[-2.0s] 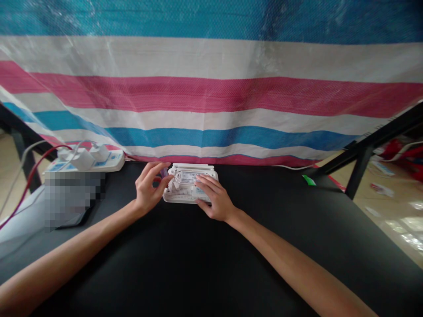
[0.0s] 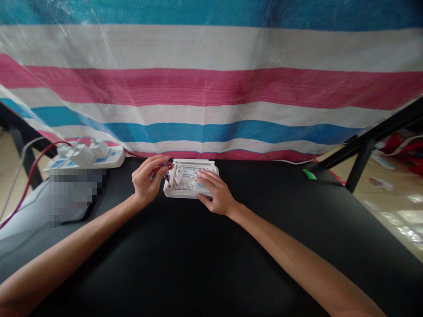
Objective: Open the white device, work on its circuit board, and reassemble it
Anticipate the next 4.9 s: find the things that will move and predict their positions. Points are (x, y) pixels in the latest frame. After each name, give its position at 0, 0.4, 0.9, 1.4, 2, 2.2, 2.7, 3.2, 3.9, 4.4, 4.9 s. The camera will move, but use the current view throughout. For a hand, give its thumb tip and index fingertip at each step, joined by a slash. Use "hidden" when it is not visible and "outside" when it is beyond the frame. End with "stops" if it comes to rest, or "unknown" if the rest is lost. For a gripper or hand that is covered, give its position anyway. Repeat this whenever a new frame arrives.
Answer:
left hand: (165, 167)/(169, 159) (166, 167)/(169, 156) (166, 171)/(169, 157) (168, 171)/(169, 159) (171, 170)/(170, 161) (166, 171)/(170, 160) (171, 173)/(173, 163) (172, 166)/(170, 160) (166, 167)/(166, 168) (171, 159)/(171, 168) (176, 171)/(172, 170)

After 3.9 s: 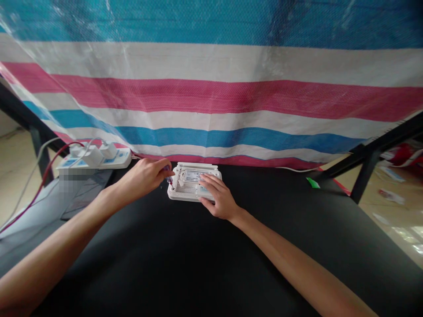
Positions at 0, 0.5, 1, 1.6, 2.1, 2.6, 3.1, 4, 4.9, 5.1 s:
purple-handled screwdriver: (169, 175) (171, 178) (171, 174) (172, 174) (169, 171) (170, 171) (172, 172) (174, 168) (197, 181) (198, 176)
left hand: (172, 170)/(171, 171) (177, 162)/(176, 171) (181, 174)/(177, 172) (177, 179)/(175, 176) (175, 175)/(172, 168) (178, 171)/(167, 163) (180, 173)/(165, 164) (180, 169)/(176, 148) (188, 179)/(187, 176) (183, 172)/(185, 166)
right hand: (201, 198)/(196, 183) (201, 198)/(197, 182) (201, 198)/(197, 182) (201, 198)/(197, 183) (201, 198)/(197, 183) (201, 195)/(196, 183) (194, 191)/(193, 202) (232, 186)/(229, 190) (204, 189)/(203, 189) (210, 179)/(205, 177)

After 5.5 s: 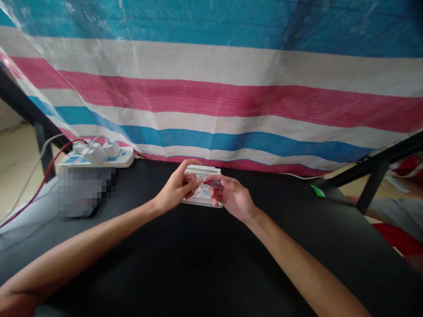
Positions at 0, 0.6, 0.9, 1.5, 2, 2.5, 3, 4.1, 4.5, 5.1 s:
purple-handled screwdriver: (211, 183) (245, 170) (238, 173) (229, 170) (223, 175) (228, 172) (227, 169) (226, 174) stops
left hand: (204, 178)/(202, 166) (199, 196)/(200, 177) (200, 200)/(200, 180) (204, 192)/(199, 185) (202, 192)/(201, 185) stops
right hand: (220, 179)/(206, 180) (236, 165)/(234, 171) (229, 170)/(228, 177) (232, 151)/(234, 157) (230, 158)/(226, 168) (234, 156)/(233, 164) (236, 155)/(228, 164) (234, 157)/(230, 167) (234, 157)/(232, 162) (232, 157)/(232, 162)

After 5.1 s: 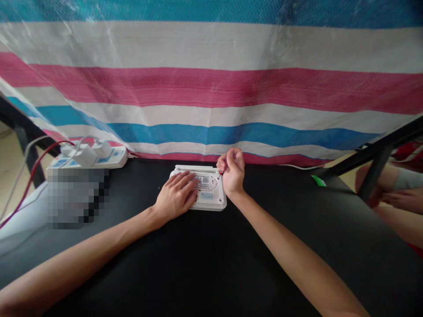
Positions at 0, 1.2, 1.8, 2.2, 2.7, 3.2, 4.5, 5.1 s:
purple-handled screwdriver: (223, 167) (224, 167) (226, 166) (225, 168) (229, 166) (231, 166) (230, 167) (191, 163)
left hand: (197, 191)/(199, 181) (196, 190)/(199, 182) (197, 191)/(200, 182) (196, 190)/(200, 182) (196, 190)/(199, 181) (206, 196)/(206, 187) (160, 179)/(156, 186) (167, 161)/(160, 170)
right hand: (228, 151)/(228, 156) (233, 150)/(224, 160) (232, 153)/(225, 162) (232, 153)/(226, 167) (241, 147)/(232, 162) (251, 144)/(237, 167) (242, 143)/(232, 162) (204, 131)/(198, 151)

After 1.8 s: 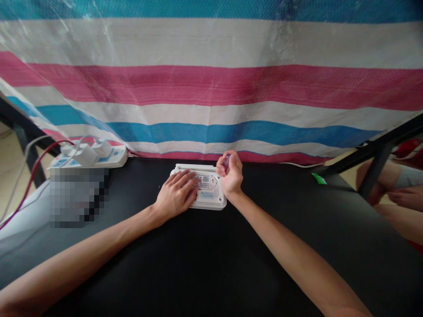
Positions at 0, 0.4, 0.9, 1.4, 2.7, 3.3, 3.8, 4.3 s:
purple-handled screwdriver: (225, 165) (224, 166) (228, 164) (231, 164) (229, 166) (190, 162) (178, 160) (171, 161)
left hand: (196, 189)/(199, 181) (196, 189)/(199, 180) (196, 189)/(199, 180) (206, 195)/(206, 186) (160, 178)/(156, 185) (167, 160)/(160, 169) (158, 150)/(157, 161) (164, 155)/(164, 140)
right hand: (231, 151)/(224, 160) (232, 151)/(225, 165) (241, 145)/(232, 160) (251, 142)/(236, 165) (242, 141)/(232, 160) (203, 129)/(198, 150) (176, 138)/(177, 155) (194, 158)/(190, 155)

